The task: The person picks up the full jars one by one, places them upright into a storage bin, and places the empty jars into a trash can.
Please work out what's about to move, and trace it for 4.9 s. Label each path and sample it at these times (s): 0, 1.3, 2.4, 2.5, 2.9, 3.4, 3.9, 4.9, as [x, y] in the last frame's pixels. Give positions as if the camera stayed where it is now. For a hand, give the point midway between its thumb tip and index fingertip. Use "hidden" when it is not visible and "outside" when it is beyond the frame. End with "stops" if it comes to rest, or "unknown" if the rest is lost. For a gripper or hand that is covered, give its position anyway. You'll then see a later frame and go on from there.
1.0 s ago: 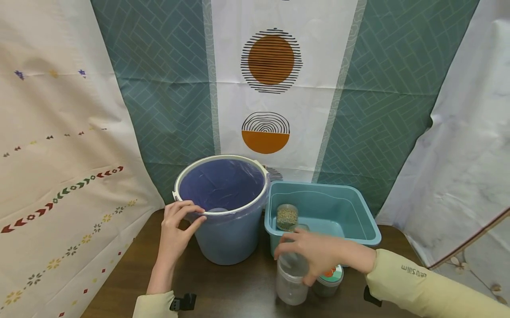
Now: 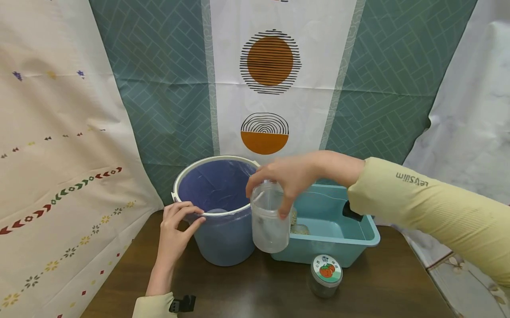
clear plastic jar: [270, 217] [225, 187] [224, 197] [224, 197] hidden hidden hidden hidden
right hand: [261, 208] [216, 178] [213, 196] [213, 196] [213, 192] [216, 190] [218, 190] [250, 192]

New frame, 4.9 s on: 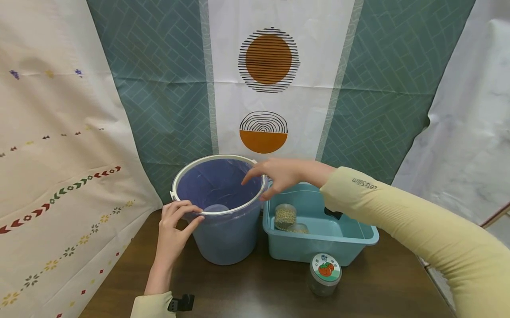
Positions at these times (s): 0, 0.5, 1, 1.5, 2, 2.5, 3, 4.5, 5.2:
clear jar with tomato label lid: [324, 275] [324, 275] [324, 275] [324, 275] [324, 275] [321, 276] [318, 280] [305, 279] [270, 196]
right hand: [249, 191] [273, 200] [294, 214] [305, 238] [313, 259] [311, 271] [311, 274] [297, 276] [263, 193]

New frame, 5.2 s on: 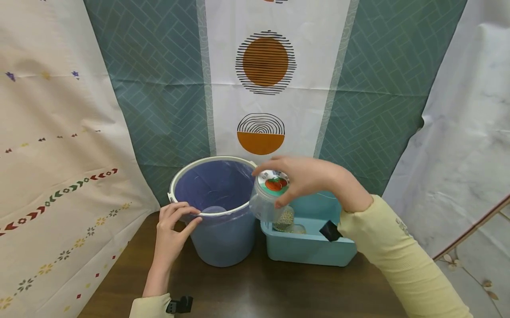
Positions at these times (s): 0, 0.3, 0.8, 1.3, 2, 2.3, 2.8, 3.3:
clear jar with tomato label lid: [269, 195] [247, 173] [235, 179] [237, 193] [237, 193] [237, 194] [232, 201] [232, 201]
right hand: [261, 193] [239, 170] [227, 176] [230, 191] [230, 194] [230, 194] stops

